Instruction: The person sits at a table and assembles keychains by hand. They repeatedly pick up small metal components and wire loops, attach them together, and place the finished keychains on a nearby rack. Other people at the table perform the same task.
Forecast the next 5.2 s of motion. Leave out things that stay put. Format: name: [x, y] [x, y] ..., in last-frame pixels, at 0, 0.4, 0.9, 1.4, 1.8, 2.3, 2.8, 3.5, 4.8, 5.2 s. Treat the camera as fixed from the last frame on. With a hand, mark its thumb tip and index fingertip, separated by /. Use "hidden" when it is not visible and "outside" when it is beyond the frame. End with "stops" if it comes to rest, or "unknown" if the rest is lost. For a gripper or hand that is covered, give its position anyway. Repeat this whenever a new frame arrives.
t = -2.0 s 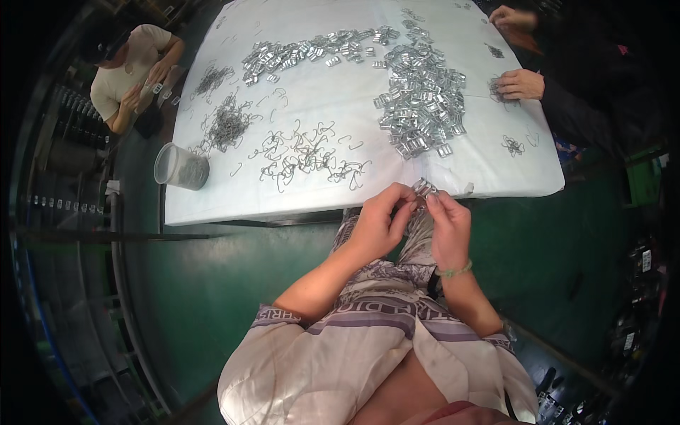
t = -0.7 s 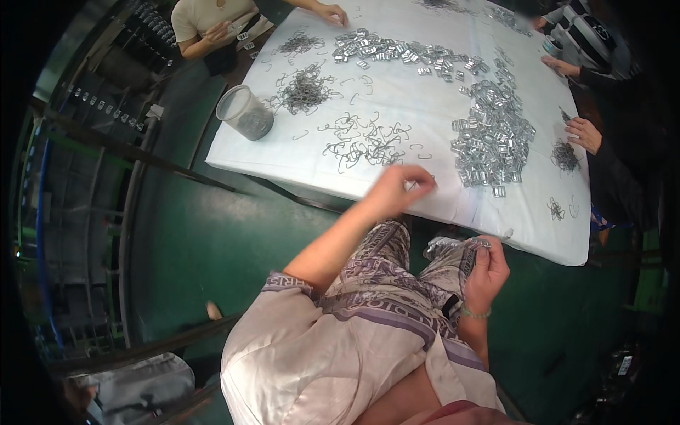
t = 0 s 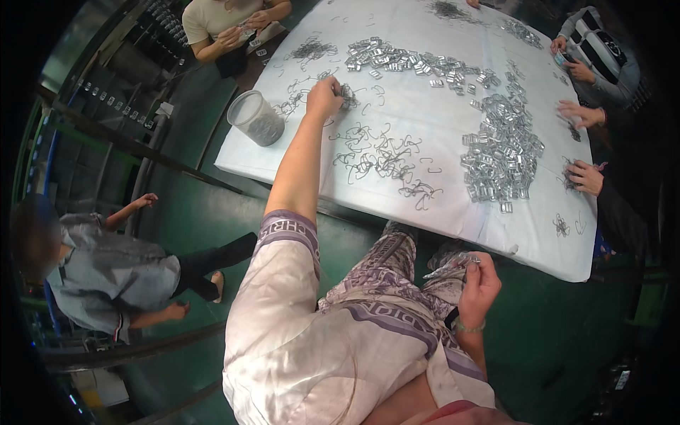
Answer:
chain of linked metal buckles: [455, 262] [450, 259] [453, 267] [452, 255] [458, 263] [460, 259] [463, 259] [479, 260] [473, 262] [472, 252]
silver metal buckle: hidden hidden hidden hidden hidden hidden hidden hidden [504, 205] [492, 235]
bent wire hook: hidden hidden hidden hidden hidden hidden [419, 135] [482, 252] [474, 257] [480, 244]
left hand: [337, 99]/[336, 91] [334, 90]/[340, 77] [377, 100]/[385, 89] [396, 117]/[401, 115] [405, 133]/[403, 132] [422, 146]/[419, 145] [410, 135]/[409, 136] [476, 255]/[477, 251] [464, 257]/[468, 257] [471, 248]/[473, 246]
right hand: [472, 261]/[468, 256] [472, 264]/[467, 260] [471, 263]/[466, 263] [468, 262]/[464, 260] [470, 264]/[467, 262] [469, 264]/[467, 261] [473, 262]/[469, 260] [479, 265]/[479, 262] [500, 204]/[509, 202] [498, 241]/[494, 238]

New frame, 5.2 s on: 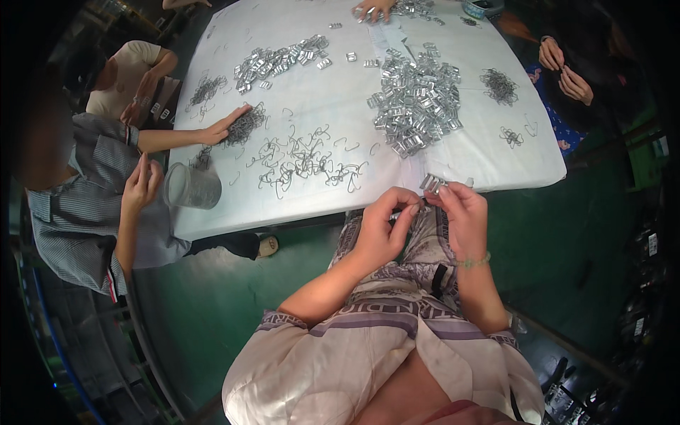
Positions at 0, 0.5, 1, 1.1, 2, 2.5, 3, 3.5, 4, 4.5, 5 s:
chain of linked metal buckles: [416, 210] [422, 204] [425, 216] [410, 221] [402, 231] [398, 224] [410, 215] [414, 215] [413, 220] stops
silver metal buckle: [432, 184] [425, 194] [434, 212] [436, 212] [422, 222] [415, 221] [415, 209] hidden hidden hidden hidden
silver metal buckle: hidden hidden hidden hidden hidden hidden hidden hidden hidden [448, 146] [427, 156]
bent wire hook: hidden hidden hidden hidden hidden [289, 134] [403, 206] [413, 205] hidden hidden hidden
left hand: [413, 208]/[415, 204] [412, 211]/[412, 207] [407, 220]/[409, 213] [375, 197]/[378, 191] [276, 144]/[276, 146] [289, 135]/[291, 134] [395, 208]/[395, 205] [404, 212]/[406, 206] [401, 219]/[405, 215] [397, 217]/[400, 212] [398, 220]/[403, 217]
right hand: [441, 187]/[436, 185] [433, 203]/[432, 199] [436, 212]/[433, 206] [438, 213]/[435, 208] [424, 225]/[420, 218] [421, 223]/[418, 217] [423, 216]/[423, 210] [418, 217]/[417, 212] [442, 146]/[444, 142] [455, 150]/[455, 144] [426, 164]/[429, 154]

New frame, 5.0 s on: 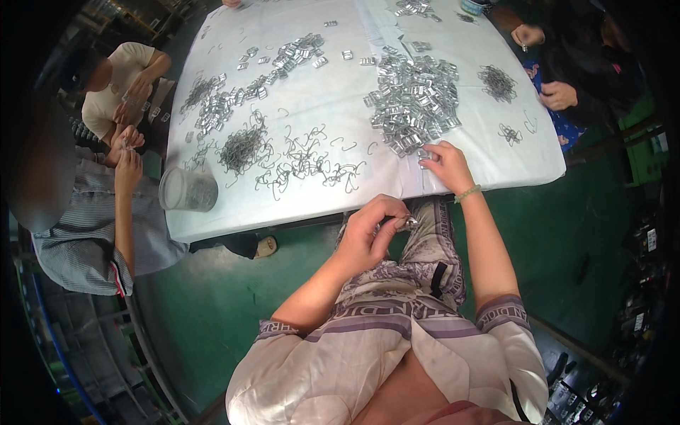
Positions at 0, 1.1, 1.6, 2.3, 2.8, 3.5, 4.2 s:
chain of linked metal buckles: [410, 222] [412, 205] [415, 208] [417, 219] [420, 213] [425, 207] [419, 216]
silver metal buckle: [425, 155] [417, 190] [418, 197] [436, 208] [435, 204] [427, 204] hidden
bent wire hook: hidden hidden hidden hidden [282, 114] [419, 200] [417, 210]
left hand: [397, 221]/[402, 218] [402, 204]/[402, 200] [406, 214]/[406, 210] [282, 146]/[283, 146] [294, 126]/[295, 128] [412, 205]/[411, 202] [406, 216]/[409, 212]
right hand: [424, 163]/[427, 152] [424, 202]/[427, 202] [427, 205]/[428, 201] [440, 214]/[439, 207] [444, 211]/[442, 207] [431, 212]/[431, 205] [414, 156]/[419, 143]

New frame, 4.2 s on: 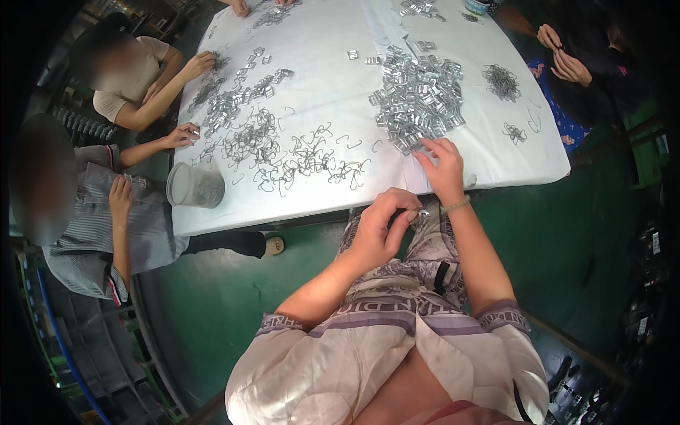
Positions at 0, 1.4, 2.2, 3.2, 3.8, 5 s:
chain of linked metal buckles: [422, 214] [419, 201] [423, 203] [410, 212] [405, 219] [409, 210]
silver metal buckle: [418, 147] [429, 181] [426, 199] [435, 205] [430, 206] [417, 203]
bent wire hook: [420, 208] [418, 194] hidden hidden hidden hidden
bent wire hook: hidden hidden hidden hidden [247, 134] [318, 143]
left hand: [409, 214]/[412, 210] [408, 202]/[409, 197] [411, 218]/[410, 212] [249, 156]/[249, 152] [247, 136]/[249, 133] [313, 144]/[314, 145]
right hand: [418, 154]/[423, 142] [437, 181]/[428, 182] [430, 207]/[427, 199] [441, 212]/[441, 205] [438, 212]/[438, 204] [426, 211]/[428, 205]

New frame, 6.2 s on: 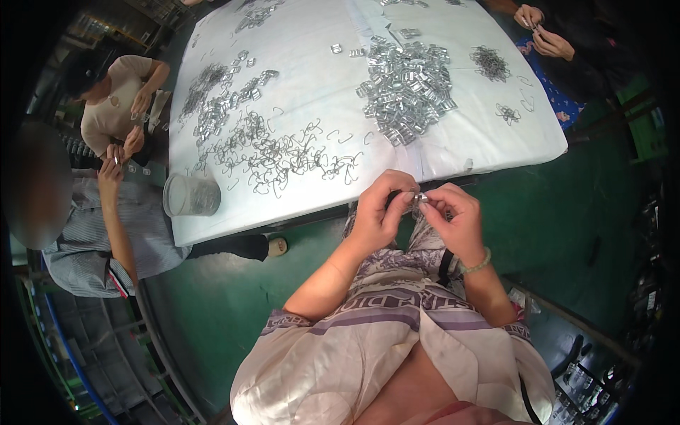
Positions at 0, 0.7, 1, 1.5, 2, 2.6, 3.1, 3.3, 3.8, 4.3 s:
chain of linked metal buckles: [420, 200] [417, 213] [423, 220] [402, 210] [400, 209] [412, 201] [409, 189] [416, 189] [408, 214] [413, 200]
silver metal buckle: hidden hidden hidden hidden [441, 103] [439, 148] [414, 177] [420, 183] [430, 199] [435, 197]
left hand: [411, 196]/[410, 192] [403, 208]/[405, 205] [401, 212]/[402, 209] [390, 207]/[391, 205] [390, 207]/[391, 204] [402, 197]/[403, 193] [404, 197]/[403, 191] [411, 204]/[411, 200] [298, 168]/[299, 163] [226, 170]/[229, 171]

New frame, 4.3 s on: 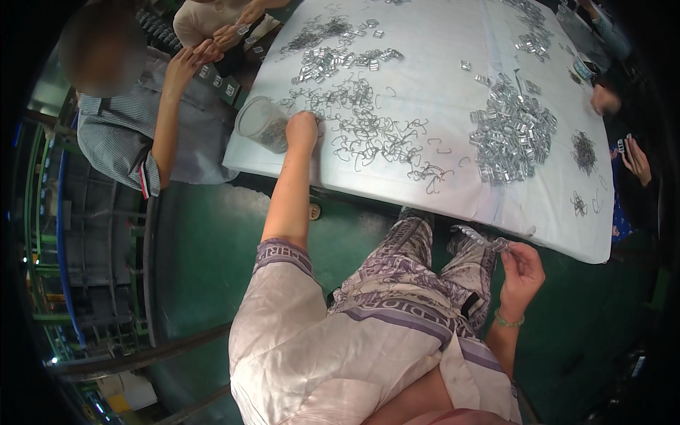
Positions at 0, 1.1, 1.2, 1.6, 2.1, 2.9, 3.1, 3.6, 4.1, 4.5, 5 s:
silver metal buckle: [499, 245] [495, 234] [492, 233] [489, 235] hidden hidden hidden hidden hidden hidden hidden
silver metal buckle: hidden hidden hidden hidden hidden [526, 175] [513, 195] [494, 219] [495, 237] [505, 246] [512, 243]
bent wire hook: [317, 120] [418, 151] [453, 198] [485, 230] [484, 237] hidden hidden hidden hidden hidden hidden
left hand: [311, 119]/[312, 121] [411, 156]/[410, 153] [448, 196]/[448, 192] [477, 233]/[480, 229] [475, 238]/[480, 235] [472, 238]/[478, 236] [474, 230]/[478, 229] [475, 228]/[478, 225] [475, 240]/[478, 236] [384, 143]/[385, 139] [325, 111]/[322, 111]
right hand: [502, 255]/[511, 247] [497, 243]/[502, 233] [494, 243]/[501, 231] [489, 246]/[501, 231] [486, 249]/[500, 230] [526, 184]/[527, 181] [517, 207]/[513, 207] [498, 232]/[499, 231] [499, 241]/[500, 235] [508, 248]/[505, 241] [514, 250]/[513, 242]

